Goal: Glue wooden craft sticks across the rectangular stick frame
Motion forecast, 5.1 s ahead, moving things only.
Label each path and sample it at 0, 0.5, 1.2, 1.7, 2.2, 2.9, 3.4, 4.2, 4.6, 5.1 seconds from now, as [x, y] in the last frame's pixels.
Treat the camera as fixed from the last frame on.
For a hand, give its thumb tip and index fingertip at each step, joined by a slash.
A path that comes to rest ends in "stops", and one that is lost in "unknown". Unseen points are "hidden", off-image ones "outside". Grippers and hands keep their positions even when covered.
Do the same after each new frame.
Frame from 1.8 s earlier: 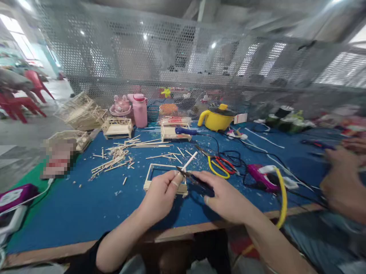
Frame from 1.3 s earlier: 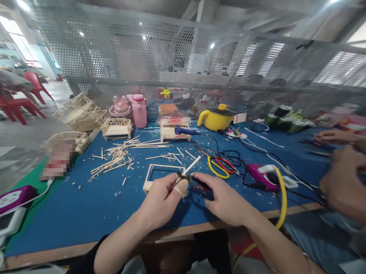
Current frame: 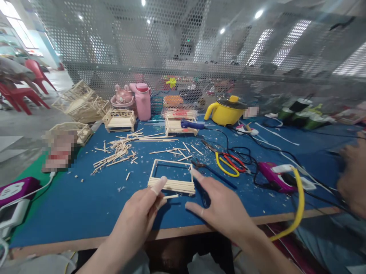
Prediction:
wooden craft stick: [167, 198] [164, 203] [176, 191] [168, 175] [165, 176] [180, 174] stops
left hand: [161, 200]/[165, 177] [158, 207]/[165, 187] [169, 195]/[176, 173] [147, 191]/[140, 175] [149, 187]/[147, 173] [167, 186]/[177, 174] [168, 186]/[176, 174] [160, 189]/[174, 177] [163, 186]/[174, 176] [144, 187]/[143, 174]
right hand: [191, 194]/[193, 169] [185, 193]/[184, 172] [194, 197]/[185, 188] [190, 170]/[186, 174] [186, 173]/[182, 177] [191, 172]/[183, 168] [189, 184]/[183, 174] [204, 190]/[196, 183] [185, 184]/[178, 173] [187, 184]/[180, 172]

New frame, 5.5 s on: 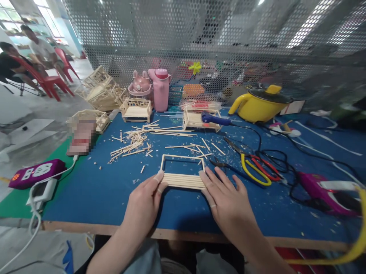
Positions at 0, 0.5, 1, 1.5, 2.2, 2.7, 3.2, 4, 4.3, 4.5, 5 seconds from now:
blue hot glue gun: [214, 119] [214, 119] [218, 119] [215, 115] [218, 121] [263, 116] [254, 175] [240, 171] [239, 171] [239, 170] [215, 161]
wooden craft stick: [182, 174] [193, 177] [192, 174] [192, 171] [187, 119] [192, 123] [144, 199] [154, 194] [153, 194] [153, 194] [165, 199]
slatted wooden stick rack: [201, 119] [201, 119] [201, 119] [201, 119] [201, 125] [207, 125] [204, 123] stops
left hand: [163, 184]/[164, 174] [189, 175]/[186, 182] [187, 167]/[188, 163] [181, 167]/[184, 177] [189, 126]/[184, 127] [197, 126]/[195, 119] [150, 197]/[152, 195] [159, 196]/[160, 183] [158, 194]/[158, 194] [158, 195]/[158, 193] [164, 199]/[163, 208]
right hand: [207, 186]/[199, 173] [207, 192]/[202, 172] [228, 128]/[224, 115] [213, 119]/[214, 116] [214, 123]/[213, 119] [262, 118]/[245, 124] [267, 189]/[247, 175] [248, 179]/[247, 185] [247, 179]/[233, 170] [248, 179]/[236, 172] [219, 172]/[208, 164]

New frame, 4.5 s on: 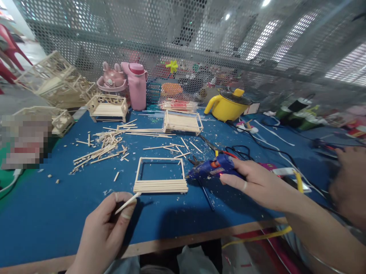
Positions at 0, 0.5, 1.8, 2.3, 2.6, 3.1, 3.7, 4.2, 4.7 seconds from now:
blue hot glue gun: [213, 167] [192, 162] [162, 164] [204, 122] [186, 119] [192, 121] stops
wooden craft stick: [127, 203] [148, 206] [158, 207] [164, 209] [168, 210] [176, 213] [164, 177] [164, 177] [152, 176]
left hand: [133, 204]/[134, 201] [139, 207]/[138, 218] [138, 209]/[140, 217] unknown
right hand: [221, 175]/[210, 169] [194, 172]/[184, 164] [162, 170]/[156, 164] [207, 126]/[201, 117] [192, 122]/[187, 113] [200, 220]/[190, 216] [185, 176]/[183, 180] [184, 176]/[182, 180] [183, 179]/[180, 181]

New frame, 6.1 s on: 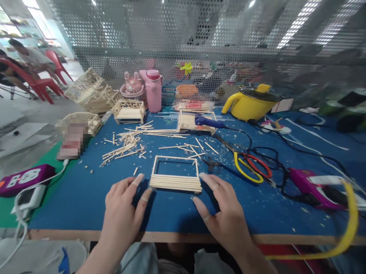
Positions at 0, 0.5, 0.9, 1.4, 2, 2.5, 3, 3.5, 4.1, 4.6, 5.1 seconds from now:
blue-handled cutting pliers: [216, 168] [216, 168] [216, 168] [216, 168] [216, 168] [216, 168] [216, 168] [216, 168] [215, 163] [215, 160] [214, 160]
left hand: [149, 189]/[144, 174] [149, 186]/[153, 186] [149, 185]/[152, 186] [152, 187]/[151, 182] [149, 194]/[145, 194] [154, 193]/[150, 194] [154, 194]/[150, 193] [154, 194]/[150, 195] [152, 191]/[150, 193] [179, 214]/[169, 180] [196, 202]/[188, 176]
right hand: [197, 196]/[201, 174] [166, 186]/[159, 172] [161, 191]/[157, 171] [224, 193]/[221, 183] [212, 190]/[208, 182] [215, 170]/[212, 167] [184, 145]/[185, 140] [204, 144]/[205, 140] [239, 170]/[229, 163] [230, 182]/[222, 161] [204, 196]/[197, 173]

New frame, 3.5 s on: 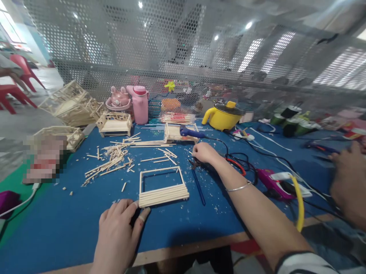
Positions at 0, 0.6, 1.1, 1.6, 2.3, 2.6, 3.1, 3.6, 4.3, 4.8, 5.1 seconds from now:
left hand: [144, 210]/[139, 211] [142, 206]/[140, 209] [171, 227]/[159, 192] [186, 212]/[177, 186] [182, 207]/[177, 185] [175, 219]/[173, 195] [143, 200]/[142, 203] [139, 200]/[140, 205] [174, 206]/[173, 185] [169, 209]/[172, 184] [110, 212]/[113, 195]
right hand: [189, 153]/[189, 149] [220, 175]/[211, 169] [213, 188]/[205, 168] [192, 205]/[184, 182] [182, 208]/[181, 182] [182, 210]/[188, 179] [152, 202]/[145, 183] [161, 206]/[160, 174] [179, 202]/[186, 185] [204, 179]/[199, 161] [163, 152]/[160, 152]

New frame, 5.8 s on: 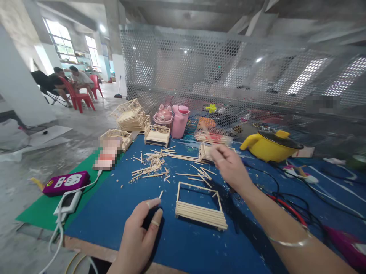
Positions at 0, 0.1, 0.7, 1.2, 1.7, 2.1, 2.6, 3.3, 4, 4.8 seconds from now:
wooden craft stick: [210, 146] [238, 174] [250, 223] [234, 224] [213, 248] [205, 234] [200, 206] [199, 206] [199, 207] [215, 212]
left hand: [157, 211]/[159, 202] [157, 213]/[159, 204] [215, 239]/[216, 253] [205, 249]/[200, 215] [203, 233]/[201, 234] [177, 224]/[172, 225] [181, 218]/[174, 197] [182, 214]/[179, 200] [183, 215]/[171, 187] [206, 224]/[210, 210]
right hand: [211, 149]/[207, 157] [224, 163]/[222, 173] [258, 220]/[242, 222] [248, 261]/[226, 246] [228, 266]/[214, 251] [240, 244]/[229, 238] [232, 215]/[222, 213] [228, 215]/[219, 213] stops

